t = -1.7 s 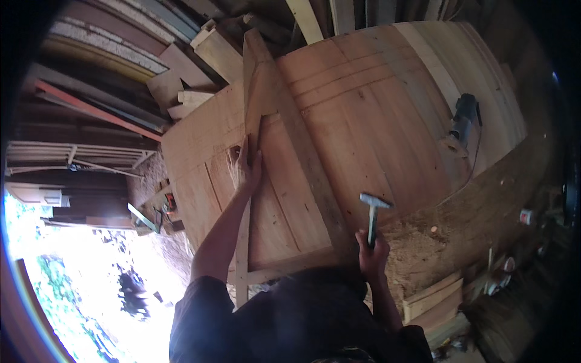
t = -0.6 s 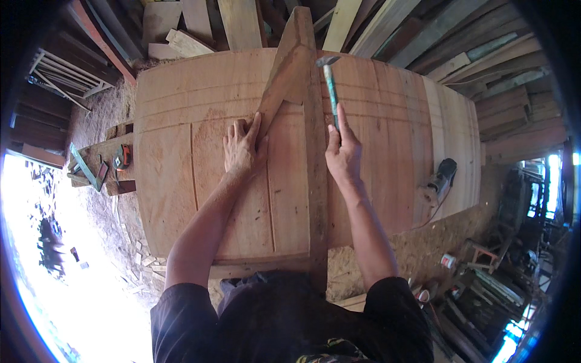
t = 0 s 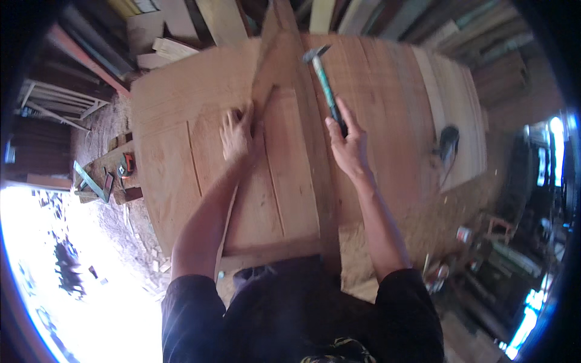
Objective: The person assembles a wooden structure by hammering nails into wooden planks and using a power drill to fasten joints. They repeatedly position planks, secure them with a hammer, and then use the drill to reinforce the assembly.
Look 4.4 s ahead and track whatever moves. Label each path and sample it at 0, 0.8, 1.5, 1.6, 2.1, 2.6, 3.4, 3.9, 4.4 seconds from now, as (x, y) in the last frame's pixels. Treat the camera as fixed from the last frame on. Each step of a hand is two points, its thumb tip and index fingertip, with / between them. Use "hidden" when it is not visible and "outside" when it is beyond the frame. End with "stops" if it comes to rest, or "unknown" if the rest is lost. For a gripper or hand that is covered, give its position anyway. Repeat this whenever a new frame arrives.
hammer with green and black handle: (325, 85) (357, 251) (350, 238) (355, 238) (343, 227) (342, 229) (253, 202) (246, 194) (369, 161)
triangular wooden guide frame: (315, 150) (295, 168) (304, 166) (310, 166) (316, 160) (318, 159) (322, 147) (318, 143) (320, 148)
left hand: (258, 122)/(249, 100) (277, 241)/(277, 201) (279, 231)/(288, 206) (281, 230)/(290, 205) (283, 229)/(294, 203) (287, 227)/(296, 202) (267, 234)/(274, 209) (270, 235)/(274, 211) (265, 237)/(272, 211)
right hand: (326, 117)/(335, 96) (346, 268)/(348, 263) (340, 248)/(342, 242) (346, 244)/(348, 239) (341, 235)/(348, 225) (341, 237)/(346, 231) (278, 193)/(277, 168) (273, 190)/(269, 167) (363, 156)/(363, 158)

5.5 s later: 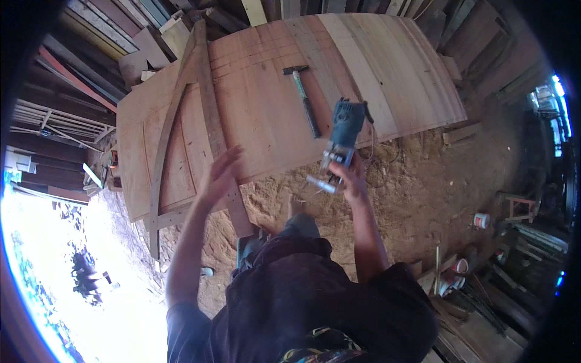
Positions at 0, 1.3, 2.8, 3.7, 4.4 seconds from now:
blue electric trim router: (343, 136) (268, 241) (242, 179) (243, 172) (239, 150)
triangular wooden guide frame: (212, 118) (212, 118) (227, 156) stops
left hand: (240, 164)/(237, 147) (293, 199)/(285, 194) (225, 118)/(213, 105) stops
right hand: (332, 164)/(338, 144) (278, 250)/(285, 229) (244, 187)/(261, 163) (243, 182)/(262, 161) (241, 164)/(259, 138)

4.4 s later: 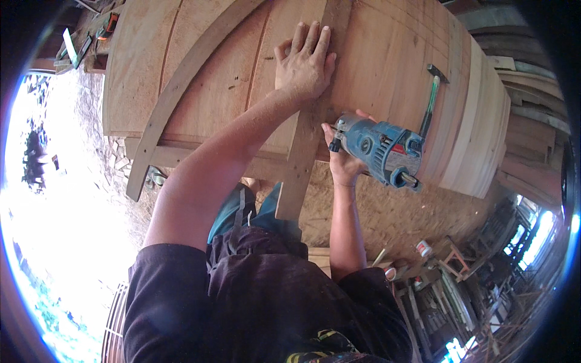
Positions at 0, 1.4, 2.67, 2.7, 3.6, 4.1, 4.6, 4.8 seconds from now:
blue electric trim router: (374, 147) (408, 73) (422, 16) (423, 15) (424, 1) (421, 4) (435, 140) (422, 196)
triangular wooden guide frame: (313, 109) (327, 56) (325, 44) (325, 44) (325, 38) (324, 38) (327, 49) (325, 55)
left hand: (333, 56)/(326, 28) (338, 62)/(330, 31) (340, 67)/(336, 38) (340, 67)/(336, 38) (343, 67)/(334, 36) (339, 65)/(331, 35) (322, 58)/(314, 29) (361, 39)/(355, 10)
right hand: (321, 127)/(363, 114) (352, 64)/(386, 53) (369, 11)/(389, 6) (369, 11)/(390, 6) outside outside (380, 109)/(431, 107) (380, 176)/(418, 165)

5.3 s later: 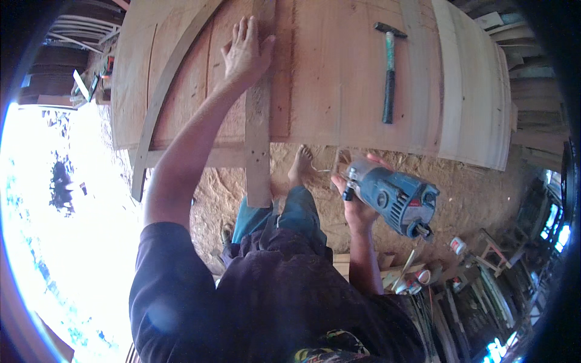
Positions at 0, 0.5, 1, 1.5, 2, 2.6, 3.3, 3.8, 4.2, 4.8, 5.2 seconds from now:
blue electric trim router: (389, 194) (298, 159) (289, 147) (288, 88) (293, 28) outside outside outside outside (395, 132) (425, 203)
triangular wooden guide frame: (260, 82) (265, 101) (264, 97) (261, 86) (258, 56) (251, 40) (243, 38) (243, 36) (257, 44) (269, 40) (269, 40)
left hand: (274, 35)/(257, 15) (272, 50)/(259, 29) (275, 52)/(263, 29) (277, 54)/(264, 30) (279, 58)/(266, 33) (283, 59)/(269, 34) (283, 58)/(269, 32) (283, 58)/(268, 32) (282, 59)/(269, 35) (337, 66)/(339, 48) (441, 160)/(436, 157)
right hand: (329, 179)/(371, 155) (280, 153)/(304, 126) (278, 140)/(306, 119) (279, 98)/(312, 79) (287, 52)/(315, 33) (294, 2)/outside outside outside outside (331, 148)/(341, 133) (359, 176)/(376, 170)

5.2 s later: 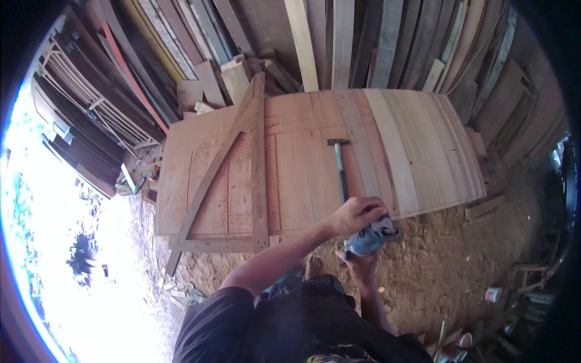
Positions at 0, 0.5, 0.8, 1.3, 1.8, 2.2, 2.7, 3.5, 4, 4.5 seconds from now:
hammer with green and black handle: (340, 168) (340, 168) (340, 168) (340, 168) (340, 168) (340, 168) (340, 168) (344, 166) (346, 168) (274, 229)
blue electric trim router: (367, 240) (410, 207) (437, 176) (443, 170) (433, 173) stops
triangular wooden guide frame: (259, 163) (259, 163) (259, 163) (259, 163) (256, 180) (267, 173) (269, 168) (184, 174) (213, 223) (235, 244)
left hand: (383, 212)/(384, 213) (297, 217)/(299, 203) (231, 244)/(227, 233) (237, 263)/(234, 235) (255, 258)/(250, 229) (264, 244)/(264, 222) (268, 241)/(267, 225) (185, 224)/(182, 215) (173, 314)/(192, 301) (216, 290)/(233, 288)
right hand: (339, 251)/(352, 244) (379, 217)/(392, 212) (417, 175)/(420, 177) (430, 168)/(429, 168) (401, 195)/(400, 198) (294, 221)/(295, 225) (297, 214)/(292, 220) (344, 186)/(355, 175) (349, 184)/(353, 183) (300, 232)/(290, 218)

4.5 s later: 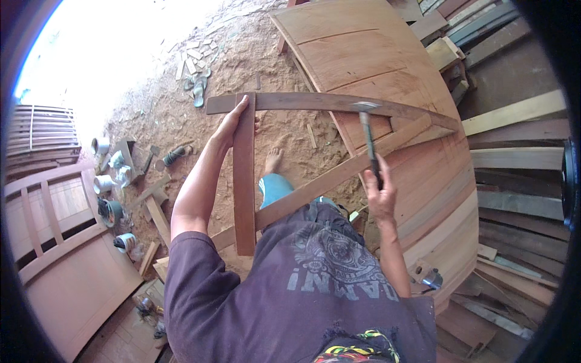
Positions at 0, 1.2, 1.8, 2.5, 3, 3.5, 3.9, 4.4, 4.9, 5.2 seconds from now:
hammer with green and black handle: (369, 143) (383, 144) (406, 158) (374, 124) (350, 124) (340, 118) (339, 122) (341, 123) (379, 119) (404, 124)
triangular wooden guide frame: (331, 103) (342, 102) (347, 100) (310, 103) (285, 114) (281, 116) (283, 115) (282, 114) (294, 96) (318, 87)
left hand: (245, 97)/(255, 115) (244, 98)/(251, 116) (219, 113)/(230, 136) (178, 160)/(191, 176) (175, 179)/(187, 195) (176, 177)/(189, 192) (178, 177)/(190, 192) (178, 177)/(191, 191) (194, 140)/(206, 157) (227, 103)/(233, 123)
right hand: (368, 171)/(376, 155) (368, 166)/(372, 173) (387, 177)/(384, 186) (353, 146)/(357, 150) (346, 153)/(353, 144) (349, 147)/(353, 123) (349, 148)/(352, 125) (344, 149)/(349, 144) (364, 131)/(368, 135) (390, 133)/(393, 137)

